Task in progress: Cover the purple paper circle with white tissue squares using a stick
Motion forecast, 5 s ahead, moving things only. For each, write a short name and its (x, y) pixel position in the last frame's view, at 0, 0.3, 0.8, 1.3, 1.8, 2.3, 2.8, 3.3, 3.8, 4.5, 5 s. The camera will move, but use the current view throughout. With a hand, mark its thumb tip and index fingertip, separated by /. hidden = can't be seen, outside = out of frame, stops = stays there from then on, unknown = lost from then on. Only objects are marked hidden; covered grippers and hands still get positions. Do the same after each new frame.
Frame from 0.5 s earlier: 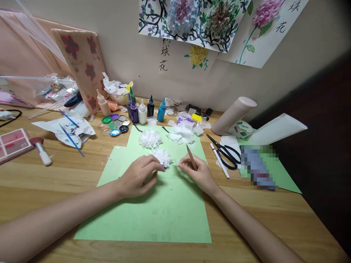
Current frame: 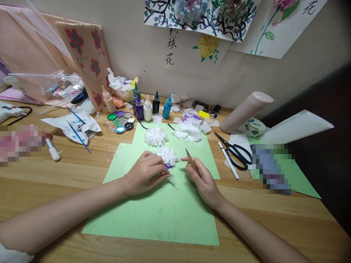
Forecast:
wooden craft stick: (191, 161) (189, 166) (184, 208) (184, 183) (189, 195) (190, 181) (189, 179) (189, 182) (185, 183) (208, 166) (191, 145)
white tissue square: (172, 180) (171, 177) (166, 168) (167, 168) (167, 168) (166, 168) (167, 165) (167, 166) (167, 165) hidden hidden
left hand: (168, 174)/(168, 174) (167, 172)/(165, 173) (163, 165)/(160, 168) (163, 163)/(160, 166) (162, 163)/(160, 166) (163, 163)/(159, 166) (155, 153)/(150, 163) (155, 153)/(146, 165) (156, 154)/(147, 165) (158, 159)/(147, 168) (157, 157)/(147, 166)
right hand: (188, 168)/(182, 161) (196, 168)/(188, 157) (183, 213)/(186, 199) (188, 185)/(187, 185) (172, 187)/(172, 184) (181, 171)/(173, 179) (177, 169)/(171, 178) (177, 173)/(172, 180) (175, 172)/(170, 180) (197, 154)/(192, 161) (187, 138)/(185, 138)

